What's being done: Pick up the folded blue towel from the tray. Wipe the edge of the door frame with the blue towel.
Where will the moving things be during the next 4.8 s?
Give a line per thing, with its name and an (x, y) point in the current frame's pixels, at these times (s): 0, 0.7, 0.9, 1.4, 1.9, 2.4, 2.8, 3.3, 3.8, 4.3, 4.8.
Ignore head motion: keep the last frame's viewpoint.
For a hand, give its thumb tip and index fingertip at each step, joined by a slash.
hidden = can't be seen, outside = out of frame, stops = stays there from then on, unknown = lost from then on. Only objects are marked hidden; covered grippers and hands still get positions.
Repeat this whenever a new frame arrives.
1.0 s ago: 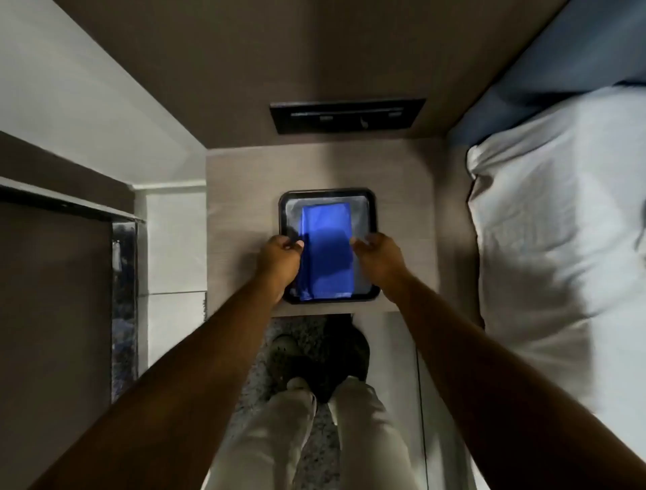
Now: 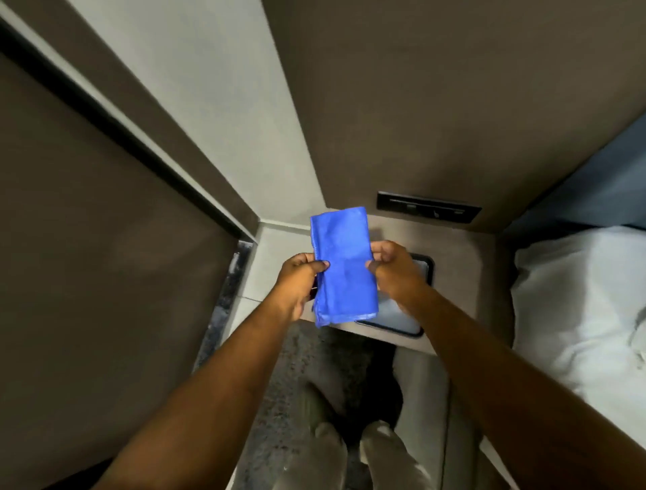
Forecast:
folded blue towel: (344, 266) outside hidden hidden hidden hidden hidden hidden hidden hidden hidden
left hand: (326, 265)/(328, 262) outside unknown
right hand: (374, 268)/(360, 261) outside unknown

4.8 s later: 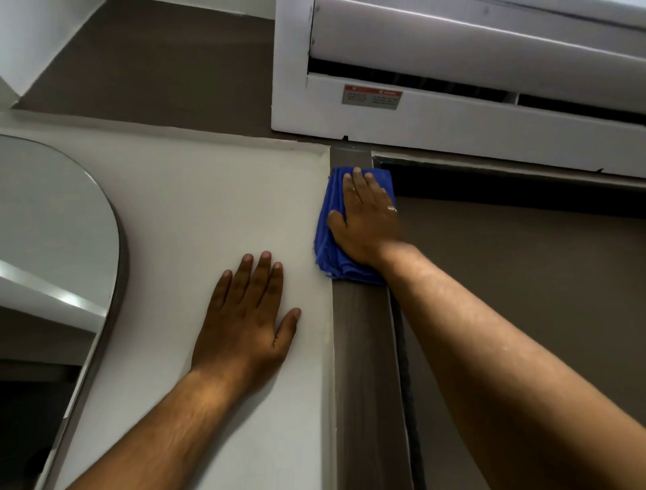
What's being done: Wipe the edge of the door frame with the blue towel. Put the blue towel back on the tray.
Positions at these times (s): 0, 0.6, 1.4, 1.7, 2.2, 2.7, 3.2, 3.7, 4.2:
folded blue towel: (356, 224) (353, 235) (367, 368) outside outside outside hidden hidden hidden
left hand: (294, 307)/(272, 254) (292, 309)/(271, 257) (272, 470)/(249, 400) outside/(242, 449) outside outside unknown
right hand: (334, 208)/(349, 173) (333, 218)/(349, 183) (337, 355)/(356, 300) outside outside outside unknown

